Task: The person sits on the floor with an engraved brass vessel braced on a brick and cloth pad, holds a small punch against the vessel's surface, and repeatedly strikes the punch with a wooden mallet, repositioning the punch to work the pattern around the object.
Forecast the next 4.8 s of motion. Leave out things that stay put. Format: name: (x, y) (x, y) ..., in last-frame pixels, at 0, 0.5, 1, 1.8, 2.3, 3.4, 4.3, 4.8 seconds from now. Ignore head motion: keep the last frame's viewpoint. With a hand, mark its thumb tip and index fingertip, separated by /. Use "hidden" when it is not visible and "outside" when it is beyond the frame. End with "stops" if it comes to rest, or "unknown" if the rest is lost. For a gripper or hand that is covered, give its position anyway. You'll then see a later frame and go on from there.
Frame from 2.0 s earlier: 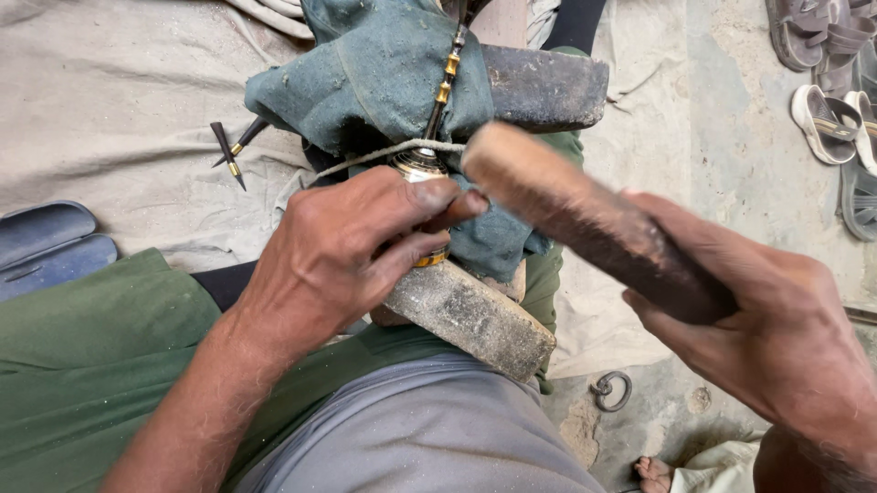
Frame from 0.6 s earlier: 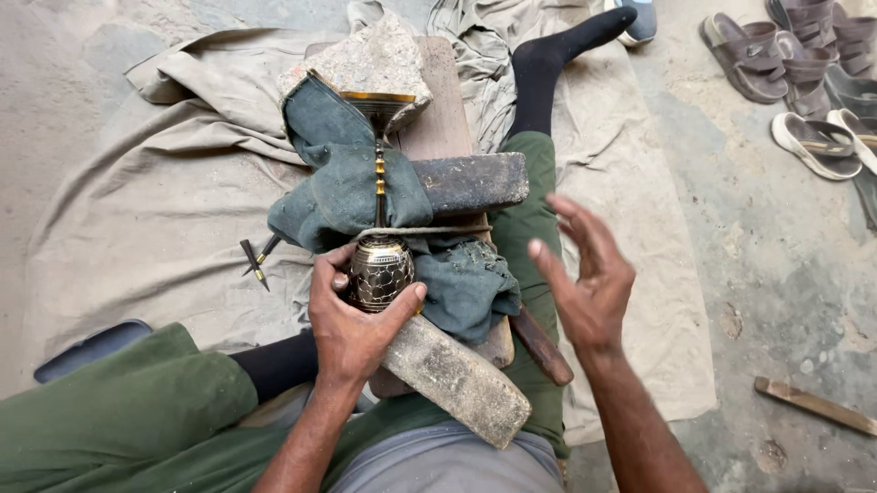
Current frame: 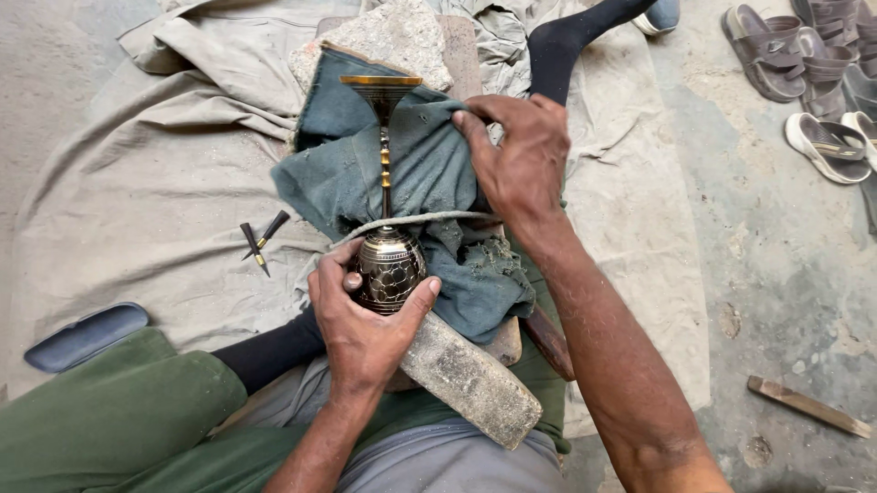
wooden mallet stick: (547, 341) (547, 341) (549, 338) (650, 324) (665, 181) (540, 175) (536, 166) (532, 134)
small rusty punch: (352, 282) (351, 261) (301, 299) (358, 245) (401, 203) (429, 209) (424, 212) (418, 207)
engraved brass goblet: (388, 233) (397, 237) (407, 286) stops
left hand: (436, 287)/(364, 247) (432, 299)/(358, 241) (326, 313)/(315, 286) (381, 274)/(357, 227) (420, 242)/(400, 198) (428, 255)/(420, 196) (424, 252)/(415, 192) (421, 253)/(414, 190)
right hand: (453, 115)/(459, 113) (591, 184)/(615, 151) (531, 354)/(550, 316) (612, 324)/(621, 320) (594, 241)/(616, 195) (595, 214)/(583, 190) (590, 220)/(591, 210) (572, 201)/(563, 167)

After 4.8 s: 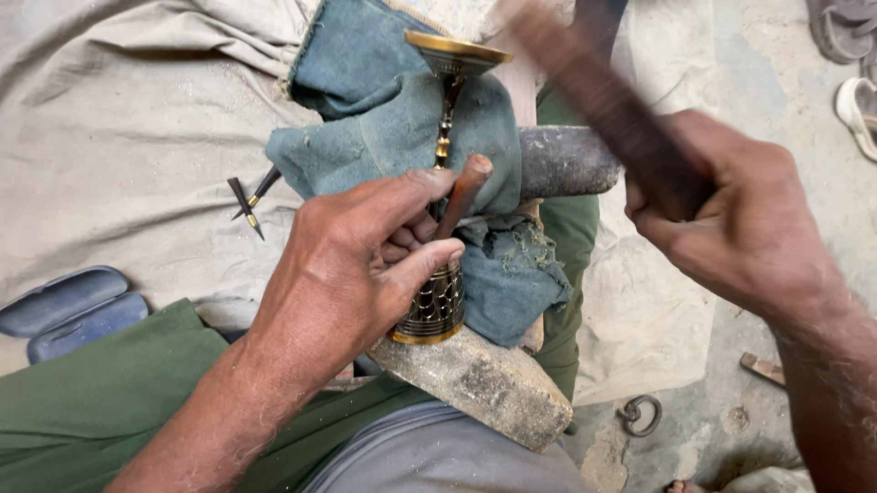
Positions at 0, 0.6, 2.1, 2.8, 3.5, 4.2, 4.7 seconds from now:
wooden mallet stick: (617, 116) (601, 139) (656, 96) (718, 53) (666, 59) (813, 196) (611, 287)
small rusty punch: (459, 200) (459, 207) (446, 204) (441, 206) (428, 198) (144, 136) (476, 318)
left hand: (458, 257)/(456, 179) (449, 261)/(451, 183) (442, 262)/(452, 177) (442, 259)/(443, 177) (435, 255)/(436, 168) (242, 166)/(192, 127) (467, 341)/(466, 307)
right hand: (638, 196)/(634, 152) (653, 192)/(645, 173) (683, 187)/(680, 144) (716, 150)/(713, 126) (715, 114)/(705, 109) (728, 195)/(781, 158) (581, 320)/(598, 283)

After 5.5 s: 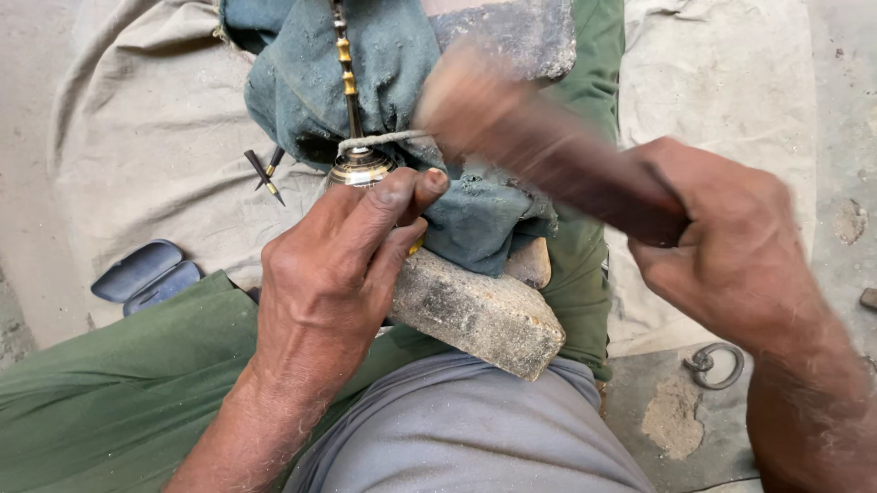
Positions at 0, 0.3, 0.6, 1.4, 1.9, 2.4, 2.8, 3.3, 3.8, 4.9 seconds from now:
wooden mallet stick: (562, 157) (560, 132) (720, 107) (532, 170) (511, 156) (571, 98) (524, 137) (603, 65) (490, 160) (429, 155)
small rusty punch: (422, 194) (420, 197) (417, 196) (406, 208) (399, 208) (387, 203) (380, 203) (377, 203) (370, 213) (364, 214)
left hand: (418, 225)/(419, 169) (420, 227)/(411, 176) (413, 227)/(409, 163) (410, 228)/(400, 176) (404, 234)/(393, 192) (395, 235)/(389, 184) (394, 237)/(373, 179) (384, 240)/(369, 188) (382, 239)/(361, 191) (379, 239)/(350, 195)
right hand: (625, 207)/(618, 186) (607, 187)/(608, 158) (622, 199)/(636, 166) (607, 190)/(602, 159) (599, 196)/(587, 160) (613, 191)/(616, 163) (611, 193)/(597, 147) (621, 178)/(624, 137) (600, 182)/(576, 143) (574, 177)/(540, 122)

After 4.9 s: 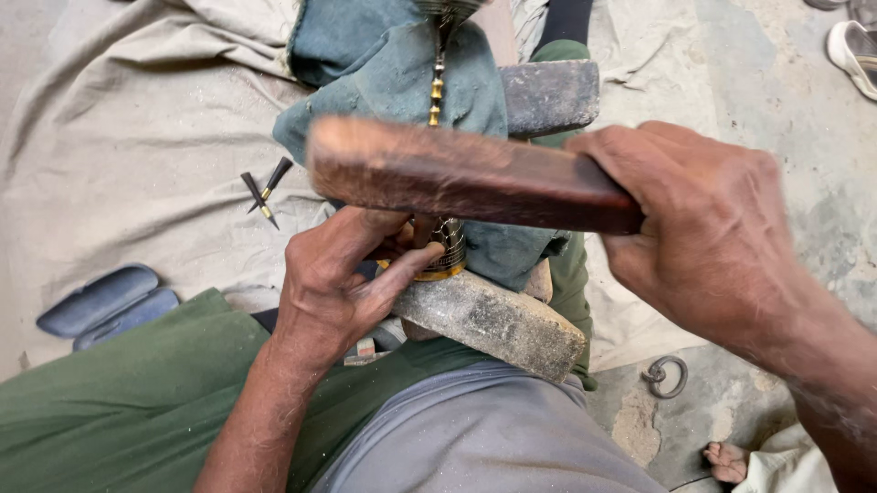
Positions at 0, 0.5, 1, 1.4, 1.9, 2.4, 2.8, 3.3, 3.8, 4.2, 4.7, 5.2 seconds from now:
wooden mallet stick: (486, 179) (500, 100) (497, 183) (486, 171) (455, 147) (574, 53) (611, 104) (563, 135) (622, 110) (619, 133) (675, 153) (645, 174)
small rusty punch: (423, 230) (417, 223) (416, 232) (409, 226) (401, 216) (400, 209) (410, 217) (407, 209) (420, 213) (412, 227) (424, 226) (466, 218)
left hand: (434, 254)/(415, 212) (426, 253)/(409, 213) (425, 251)/(408, 202) (424, 248)/(403, 199) (420, 246)/(397, 204) (412, 243)/(392, 189) (425, 250)/(408, 191) (424, 245)/(405, 178) (429, 250)/(417, 187) (435, 254)/(419, 207) (449, 254)/(428, 202) (466, 251)/(468, 201)
right hand: (615, 202)/(592, 156) (616, 181)/(603, 141) (615, 191)/(586, 141) (601, 177)/(583, 147) (597, 173)/(573, 125) (555, 130)/(534, 77) (549, 158)/outside (625, 228)/(603, 100) (611, 220)/(611, 91) (624, 248)/(629, 128) (616, 235)/(650, 168) (638, 254)/(677, 144)

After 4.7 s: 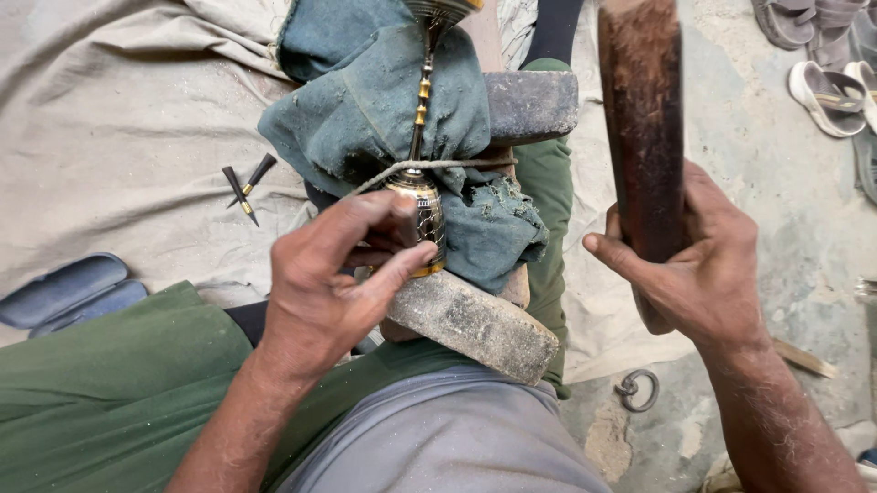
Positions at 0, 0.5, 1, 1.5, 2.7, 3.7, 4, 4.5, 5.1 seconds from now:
wooden mallet stick: (647, 164) (617, 181) (639, 203) (544, 305) (544, 305) (544, 305) (544, 305) (531, 276) (573, 291)
small rusty punch: (404, 222) (446, 215) (328, 229) (354, 206) (368, 181) (312, 134) (298, 177) (449, 130) (539, 204)
engraved brass goblet: (414, 181) (414, 181) (414, 181) (406, 182) (437, 161) (461, 140) stops
blue-green cloth pad: (384, 112) (384, 112) (384, 112) (384, 112) (384, 112) (399, 87) (408, 77) stops
dark grey brick: (529, 105) (529, 105) (529, 105) (529, 105) (529, 105) (527, 76) stops
left hand: (427, 251)/(409, 197) (445, 249)/(448, 199) (360, 216)/(349, 202) (413, 237)/(389, 199) (457, 223)/(374, 170) (357, 166)/(319, 112) (325, 192)/(308, 165) (467, 185)/(470, 141) (516, 211)/(532, 194)
right hand: (590, 241)/(623, 178) (609, 258)/(647, 154) (586, 236)/(610, 204) (492, 357)/(509, 302) (456, 361)/(484, 292) (514, 140)/(555, 87) (545, 201)/(585, 149) (539, 326)/(538, 257) (523, 329)/(542, 312)

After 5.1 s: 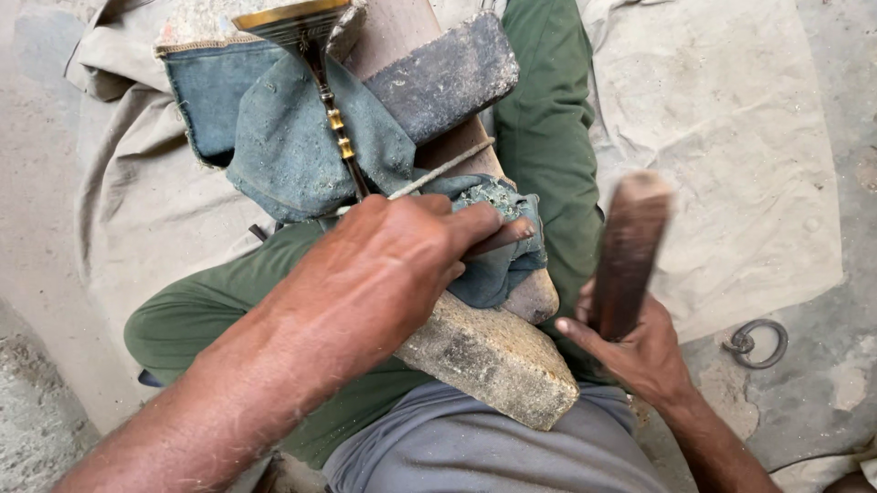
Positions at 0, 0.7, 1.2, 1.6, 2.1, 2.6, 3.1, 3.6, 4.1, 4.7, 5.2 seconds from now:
wooden mallet stick: (625, 267) (609, 275) (617, 297) (636, 247) (592, 188) (560, 205) (551, 186) (619, 151) (515, 197) (527, 208) (522, 162)
small rusty punch: (500, 237) (515, 236) (521, 253) (438, 263) (444, 238) (437, 245) (436, 246) (431, 250) (429, 258) (416, 266) (407, 259)
left hand: (472, 255)/(491, 226) (506, 246)/(485, 236) (536, 256)/(547, 232) (439, 290)/(435, 247) (437, 272)/(440, 218) (440, 269)/(431, 223) (437, 272)/(429, 227) (431, 277)/(425, 232) (429, 277)/(417, 239) (424, 281)/(408, 240) (418, 287)/(403, 244)
right hand: (565, 326)/(587, 301) (568, 342)/(588, 318) (582, 354)/(597, 339) (607, 307)/(626, 271) (660, 245)/(661, 216) (650, 234)/(638, 206) (636, 236)/(634, 200) (616, 239)/(625, 208) (608, 224)/(595, 201) (626, 224)/(611, 205) (608, 231)/(599, 183)

